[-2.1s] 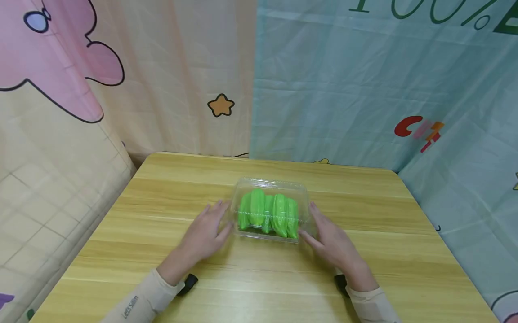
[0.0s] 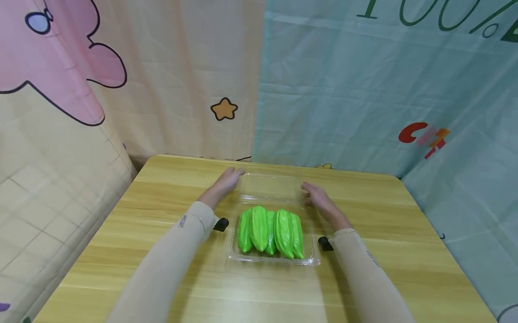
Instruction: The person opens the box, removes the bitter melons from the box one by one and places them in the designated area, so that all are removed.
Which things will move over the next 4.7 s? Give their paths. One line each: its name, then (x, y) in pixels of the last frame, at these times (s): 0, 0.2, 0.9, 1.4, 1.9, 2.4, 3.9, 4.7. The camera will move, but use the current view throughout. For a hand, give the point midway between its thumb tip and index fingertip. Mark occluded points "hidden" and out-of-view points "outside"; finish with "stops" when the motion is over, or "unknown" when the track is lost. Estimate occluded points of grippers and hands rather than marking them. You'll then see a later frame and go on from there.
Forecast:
green bitter melon: (284, 233) (284, 233) (284, 233) (284, 233) (284, 233) (284, 233) (295, 241) (319, 231)
left hand: (236, 168) (236, 167) (245, 206) (242, 218) (240, 218) (239, 221) unknown
right hand: (302, 185) (304, 183) (311, 185) (301, 199) (291, 210) (283, 217) (276, 221) (299, 208)

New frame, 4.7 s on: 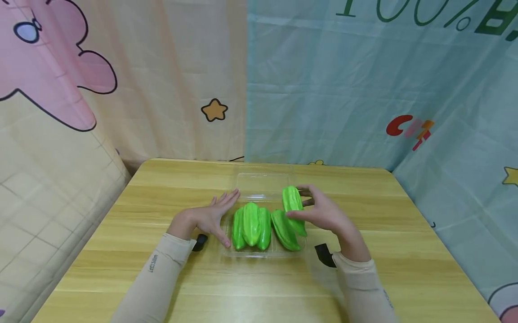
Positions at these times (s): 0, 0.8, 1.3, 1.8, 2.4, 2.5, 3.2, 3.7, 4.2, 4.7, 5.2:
green bitter melon: (294, 210) (320, 198) (338, 193) (352, 199) (361, 206) (362, 207) (367, 209) (367, 211) stops
right hand: (289, 202) (318, 190) (336, 187) (352, 194) (363, 202) (364, 203) (370, 200) (378, 192) (345, 176) (302, 195) (280, 216)

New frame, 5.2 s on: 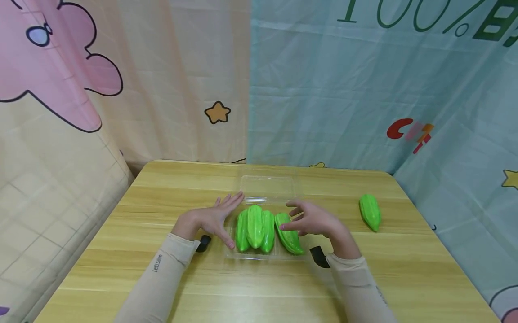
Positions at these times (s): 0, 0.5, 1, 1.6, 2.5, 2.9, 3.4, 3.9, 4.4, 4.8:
green bitter melon: (288, 234) (288, 234) (286, 231) (288, 224) (307, 197) (318, 196) (330, 195) (346, 200) (352, 206) (354, 209)
right hand: (282, 216) (281, 223) (280, 233) (285, 222) (306, 195) (318, 192) (330, 193) (348, 199) (355, 205) (356, 208)

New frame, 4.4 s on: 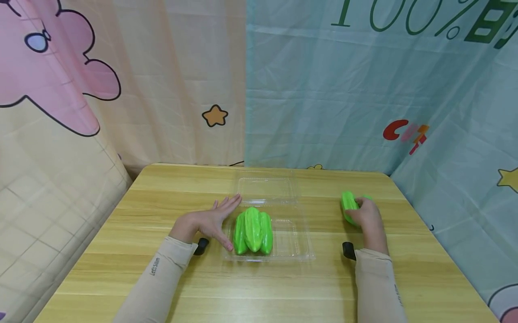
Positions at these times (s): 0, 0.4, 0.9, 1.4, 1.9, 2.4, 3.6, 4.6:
right hand: (353, 206) (354, 209) (355, 209) (354, 202) (346, 183) (326, 184) (274, 214) (261, 234)

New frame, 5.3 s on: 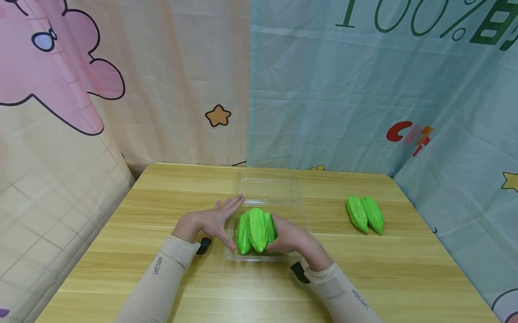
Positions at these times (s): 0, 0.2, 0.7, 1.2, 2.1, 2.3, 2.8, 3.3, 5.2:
green bitter melon: (270, 230) (272, 230) (276, 227) (280, 226) (288, 212) (292, 208) (308, 199) (321, 201) (339, 209)
right hand: (264, 238) (268, 236) (272, 232) (282, 233) (290, 218) (294, 213) (309, 205) (322, 207) (346, 221)

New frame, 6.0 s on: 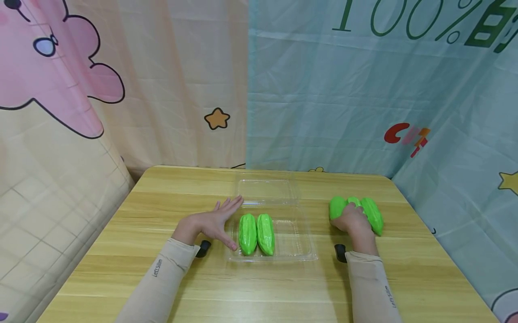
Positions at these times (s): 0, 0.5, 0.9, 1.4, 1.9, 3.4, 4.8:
right hand: (345, 216) (339, 211) (330, 200) (309, 198) (289, 205) (259, 230) (267, 236)

